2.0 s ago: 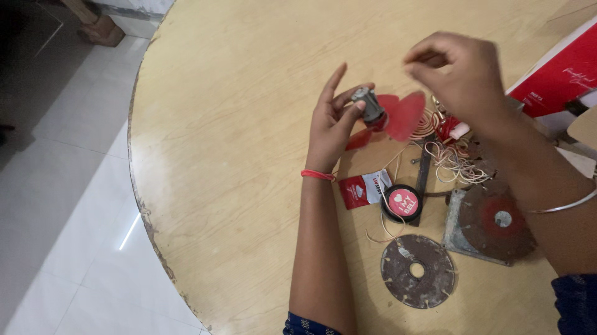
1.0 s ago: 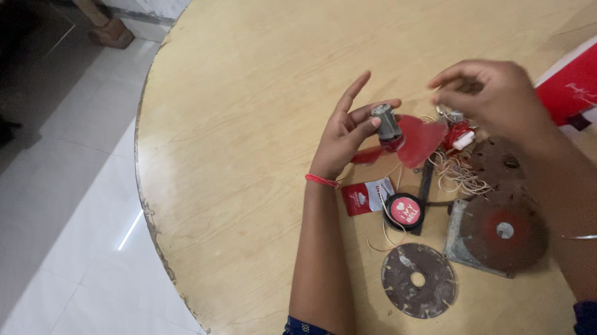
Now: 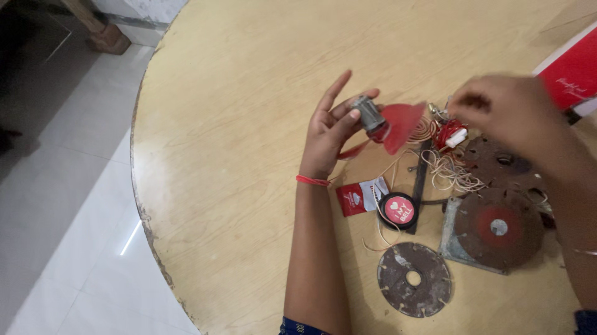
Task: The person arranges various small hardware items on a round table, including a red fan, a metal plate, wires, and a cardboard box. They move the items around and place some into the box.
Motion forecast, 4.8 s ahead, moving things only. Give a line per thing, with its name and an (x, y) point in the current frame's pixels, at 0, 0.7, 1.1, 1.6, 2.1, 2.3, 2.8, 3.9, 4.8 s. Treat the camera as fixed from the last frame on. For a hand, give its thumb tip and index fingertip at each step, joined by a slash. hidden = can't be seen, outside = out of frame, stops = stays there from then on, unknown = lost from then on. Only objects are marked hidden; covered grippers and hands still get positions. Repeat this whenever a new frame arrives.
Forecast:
red three-blade fan with motor: (380, 128) (386, 133) (383, 136) (387, 140) (386, 136) (385, 134) (385, 134) (385, 137) (379, 135)
red wire bundle with white connector: (451, 135) (451, 135) (451, 135) (451, 135) (451, 135) (451, 135) (464, 160) hidden (452, 147)
right hand: (454, 113)/(453, 108) (409, 168)/(408, 155) (449, 89)/(444, 85) (393, 110)/(389, 103) (424, 95)/(423, 89) (431, 121)/(430, 109) (462, 167)/(460, 155) (440, 147)/(444, 145) (424, 101)/(427, 95)

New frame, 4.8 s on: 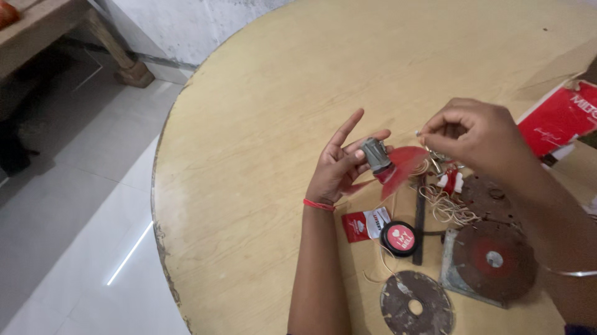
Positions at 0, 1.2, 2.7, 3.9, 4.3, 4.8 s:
red three-blade fan with motor: (384, 169) (392, 177) (403, 194) (407, 202) (386, 171) (388, 175)
left hand: (365, 153)/(362, 111) (375, 156)/(370, 121) (394, 176)/(389, 132) (401, 187)/(408, 144) (371, 157)/(364, 123) (371, 159)/(365, 123)
right hand: (424, 142)/(427, 137) (446, 184)/(444, 174) (451, 202)/(453, 188) (426, 186)/(428, 166) (447, 205)/(445, 199) (443, 219)/(447, 212)

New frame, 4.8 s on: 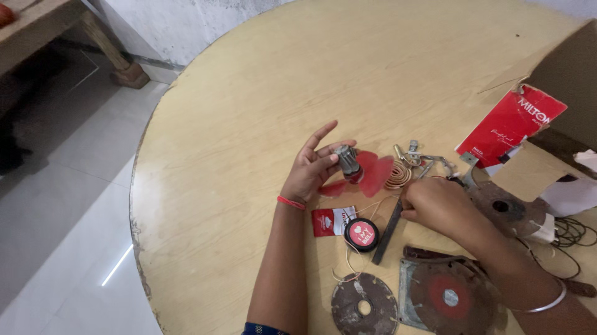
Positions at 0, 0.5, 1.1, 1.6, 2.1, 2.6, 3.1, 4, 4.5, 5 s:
red three-blade fan with motor: (354, 173) (380, 201) (383, 199) (387, 198) (368, 190) (359, 187) (342, 178) stops
dark flat metal bar: (389, 229) (389, 229) (389, 229) (389, 229) (389, 229) (389, 229) (389, 229) (389, 229) (389, 229) (390, 247)
left hand: (336, 157)/(333, 123) (355, 193)/(365, 136) (357, 206)/(370, 142) (356, 207)/(373, 146) (351, 195)/(360, 135) (346, 188)/(355, 133) (291, 135)/(293, 130) (379, 148)/(382, 147) (397, 193)/(402, 172) (390, 182)/(388, 173)
right hand: (406, 217)/(411, 211) (402, 189)/(404, 180) (379, 187)/(381, 182) (376, 188)/(374, 181) (390, 203)/(388, 184) (383, 215)/(375, 199) (362, 218)/(366, 201) (414, 203)/(401, 190) (415, 206)/(407, 197) (427, 235)/(422, 226)

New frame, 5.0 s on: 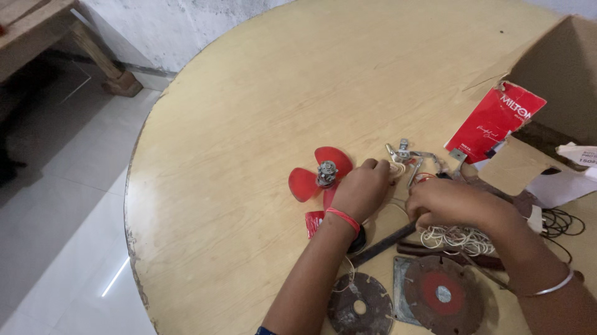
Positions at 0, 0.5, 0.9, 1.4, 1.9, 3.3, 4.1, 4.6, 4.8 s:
red three-blade fan with motor: (326, 176) (326, 176) (326, 176) (340, 179) (315, 176) (362, 175) (370, 175) (348, 171) (349, 172)
spiral coil of cream wire: (395, 171) (389, 169) (368, 213) (378, 219) stops
left hand: (382, 180)/(380, 172) (378, 153)/(373, 153) (370, 187)/(368, 188) (349, 178)/(349, 180) (315, 154)/(313, 153) (322, 170)/(328, 160) (327, 172)/(331, 160) (305, 171)/(310, 158) (305, 170)/(311, 159)
right hand: (421, 230)/(416, 221) (421, 182)/(413, 175) (393, 193)/(392, 184) (381, 199)/(382, 192) (380, 199)/(381, 186) (382, 172)/(383, 164) (408, 155)/(408, 147) (421, 168)/(416, 163) (423, 169)/(416, 162)

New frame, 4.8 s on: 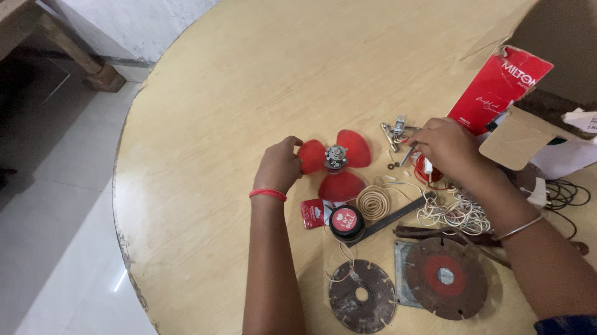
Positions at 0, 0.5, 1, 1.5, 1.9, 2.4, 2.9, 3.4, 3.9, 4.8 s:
red three-blade fan with motor: (336, 161) (335, 160) (346, 162) (351, 162) (350, 162) (350, 164) (332, 156) (332, 156) (332, 155) (350, 166)
long silver bolt: (408, 155) (402, 160) (373, 157) (368, 154) (365, 152) (363, 156) (344, 142) (344, 142) (344, 142) (363, 157)
left hand: (295, 159)/(301, 146) (296, 158)/(300, 144) (310, 156)/(313, 141) (318, 156)/(318, 141) (318, 157)/(318, 141) (313, 158)/(315, 145) (298, 154)/(298, 153) (298, 153)/(299, 151) (299, 154)/(300, 150) (319, 157)/(319, 150)
right hand: (420, 147)/(411, 140) (414, 157)/(408, 150) (380, 153)/(383, 143) (371, 156)/(369, 141) (367, 163)/(363, 125) (416, 132)/(418, 118) (421, 146)/(413, 143) (419, 150)/(407, 148) (416, 146)/(396, 135) (389, 147)/(383, 139)

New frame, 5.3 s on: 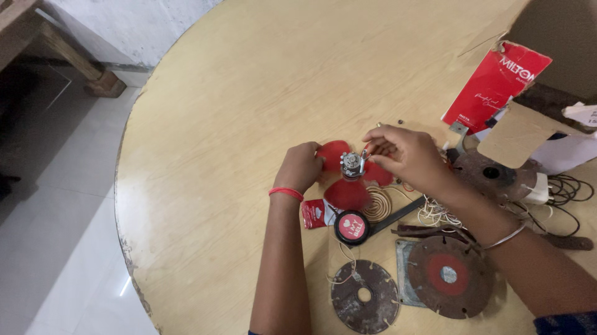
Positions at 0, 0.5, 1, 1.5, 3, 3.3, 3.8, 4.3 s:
red three-blade fan with motor: (352, 168) (350, 169) (352, 168) (350, 166) (351, 168) (348, 168) (332, 163) (337, 166)
long silver bolt: (363, 162) (361, 163) (362, 162) (360, 158) (359, 164) (358, 163) (340, 159) hidden
left hand: (320, 157)/(320, 151) (320, 159)/(321, 152) (318, 160)/(322, 146) (320, 159)/(322, 146) (321, 159)/(323, 149) (315, 160)/(319, 150) (300, 157)/(303, 146) (316, 149)/(325, 135)
right hand: (371, 157)/(364, 139) (369, 157)/(367, 138) (389, 161)/(391, 153) (375, 166)/(369, 154) (370, 154)/(372, 147) (398, 171)/(399, 165) (399, 183)/(398, 176) (397, 181)/(401, 175)

